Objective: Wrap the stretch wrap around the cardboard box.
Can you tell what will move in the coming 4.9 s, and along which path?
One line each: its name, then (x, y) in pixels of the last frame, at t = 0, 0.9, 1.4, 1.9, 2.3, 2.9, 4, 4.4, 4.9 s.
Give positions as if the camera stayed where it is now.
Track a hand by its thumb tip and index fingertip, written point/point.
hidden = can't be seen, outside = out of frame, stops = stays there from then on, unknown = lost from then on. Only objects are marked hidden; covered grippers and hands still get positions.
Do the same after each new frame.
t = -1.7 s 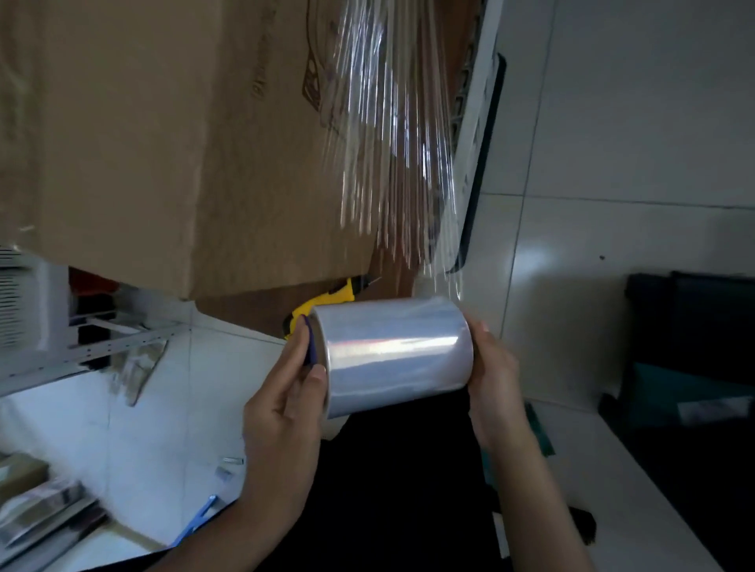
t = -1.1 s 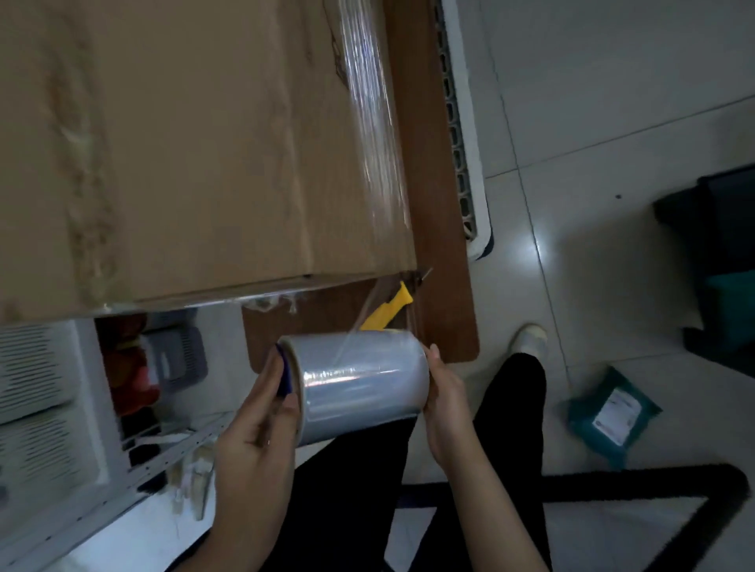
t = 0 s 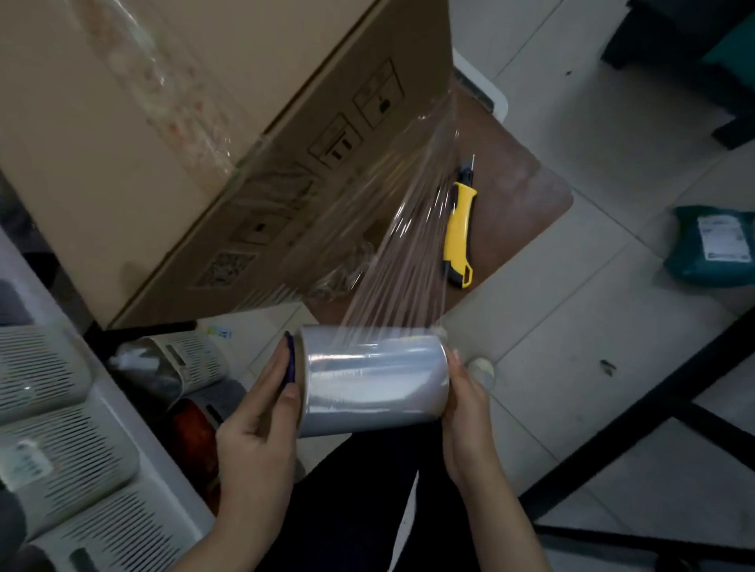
roll of clear stretch wrap: (372, 380) (224, 387) (173, 325) (164, 290) (121, 268) (36, 212) outside outside outside
left hand: (291, 380)/(290, 345) (144, 359)/(163, 339) (99, 278)/(129, 263) (109, 234)/(125, 236) (40, 216)/(98, 206) outside outside outside outside
right hand: (446, 346)/(422, 339) (303, 382)/(292, 365) (245, 354)/(240, 332) (226, 327)/(231, 309) (187, 313)/(178, 293) (96, 274)/(122, 249) (22, 130)/(48, 117) (45, 66)/(71, 57) (38, 16)/(85, 11)

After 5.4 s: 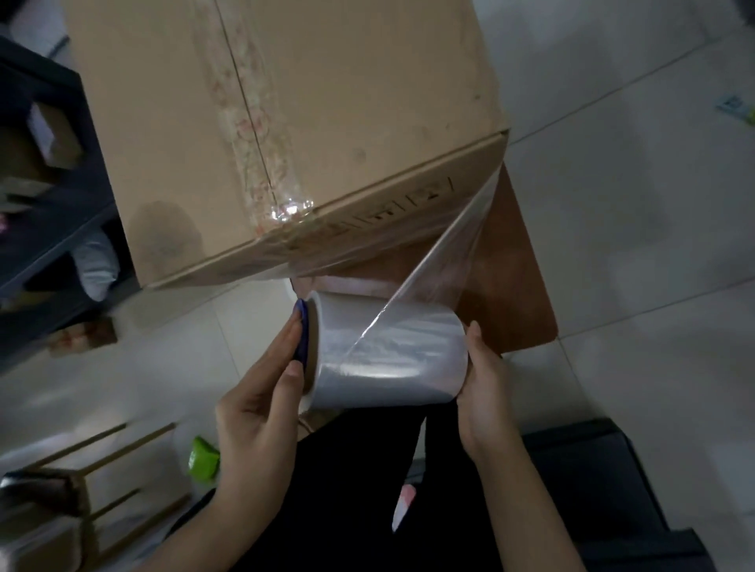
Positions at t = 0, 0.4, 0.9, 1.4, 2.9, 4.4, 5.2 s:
roll of clear stretch wrap: (383, 351) (345, 368) (262, 373) (186, 336) (127, 134) outside outside
left hand: (295, 361)/(300, 319) (254, 366)/(271, 327) (171, 357)/(199, 328) (97, 306)/(133, 277) (78, 49)/(120, 59) outside outside
right hand: (471, 322)/(439, 320) (428, 367)/(416, 354) (341, 383)/(337, 364) (262, 359)/(268, 336) (164, 201)/(170, 181) outside outside

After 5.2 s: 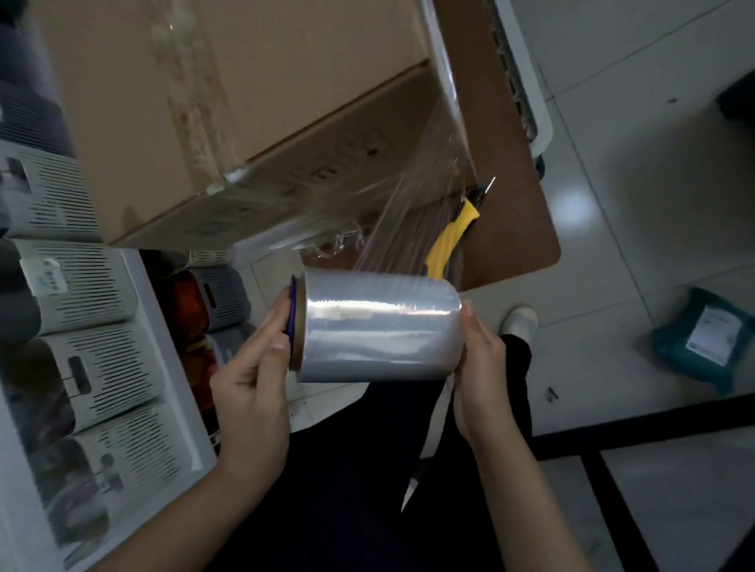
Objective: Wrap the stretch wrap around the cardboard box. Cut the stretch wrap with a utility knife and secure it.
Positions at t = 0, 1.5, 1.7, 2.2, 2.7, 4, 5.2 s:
roll of clear stretch wrap: (376, 327) (315, 301) (314, 301) (311, 301) (310, 300) (314, 300) (306, 300)
yellow and black utility knife: (453, 236) (453, 236) (470, 233) (350, 363) (336, 309) (468, 306) (442, 268)
left hand: (280, 336)/(290, 296) (278, 306)/(264, 264) (276, 303)/(259, 263) (274, 298)/(253, 262) (275, 296)/(255, 262) (272, 299)/(251, 266) (272, 302)/(252, 267)
right hand: (463, 304)/(440, 295) (430, 230)/(496, 217) (467, 232)/(501, 217) (350, 358)/(363, 348) (352, 305)/(361, 301) (476, 307)/(485, 303) (309, 290)/(310, 265)

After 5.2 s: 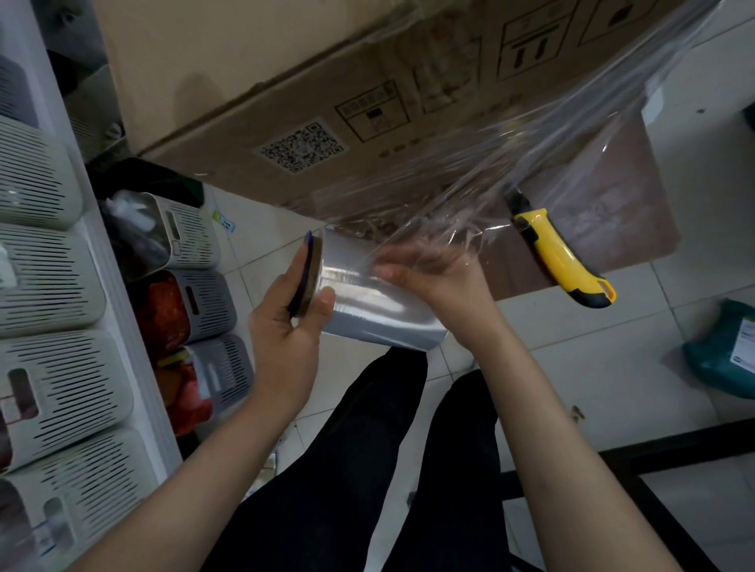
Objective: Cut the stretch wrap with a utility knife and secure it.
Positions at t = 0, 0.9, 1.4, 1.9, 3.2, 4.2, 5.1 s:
roll of clear stretch wrap: (372, 291) (379, 293) (394, 274) (397, 280) stops
left hand: (328, 292)/(303, 244) (351, 296)/(327, 250) (404, 323)/(429, 281) (486, 218)/(482, 197) (279, 168)/(267, 175) (260, 141)/(216, 182) (252, 159)/(216, 187)
right hand: (382, 277)/(382, 244) (397, 238)/(410, 228) (439, 232)/(458, 232) (398, 275)/(406, 251) (398, 183)/(411, 191) (405, 194)/(401, 215) (342, 188)/(299, 175)

